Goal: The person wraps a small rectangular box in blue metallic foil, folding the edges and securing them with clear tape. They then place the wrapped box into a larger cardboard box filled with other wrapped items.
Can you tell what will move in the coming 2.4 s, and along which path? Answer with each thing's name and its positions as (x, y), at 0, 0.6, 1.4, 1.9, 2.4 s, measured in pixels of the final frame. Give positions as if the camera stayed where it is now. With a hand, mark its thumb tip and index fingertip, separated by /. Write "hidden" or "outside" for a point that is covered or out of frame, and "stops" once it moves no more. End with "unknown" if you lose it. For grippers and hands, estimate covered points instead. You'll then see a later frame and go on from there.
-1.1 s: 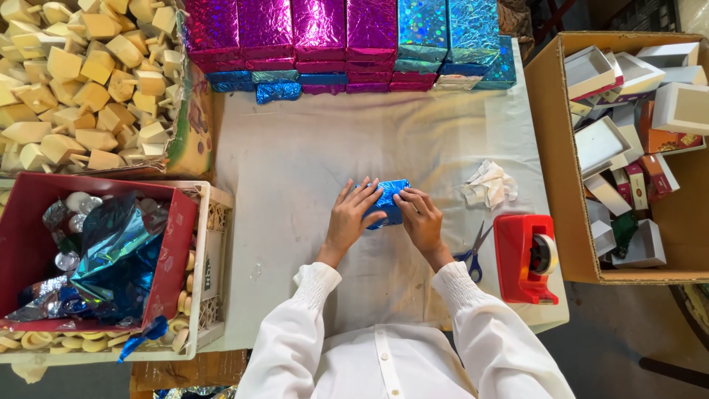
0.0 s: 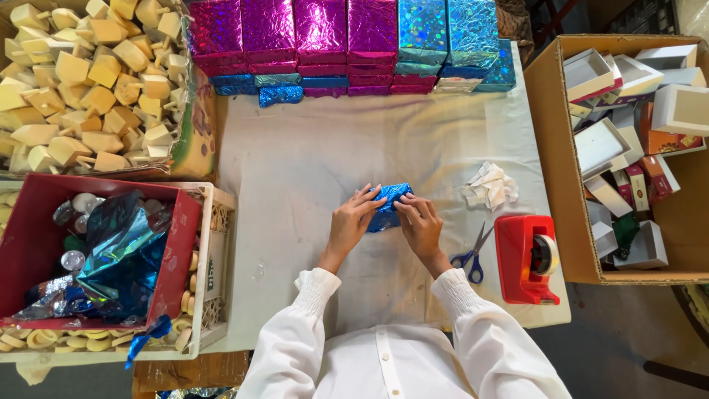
left hand: (376, 207)/(385, 197) (381, 214)/(381, 198) (377, 205)/(379, 191) (377, 204)/(380, 189) (374, 199)/(373, 186)

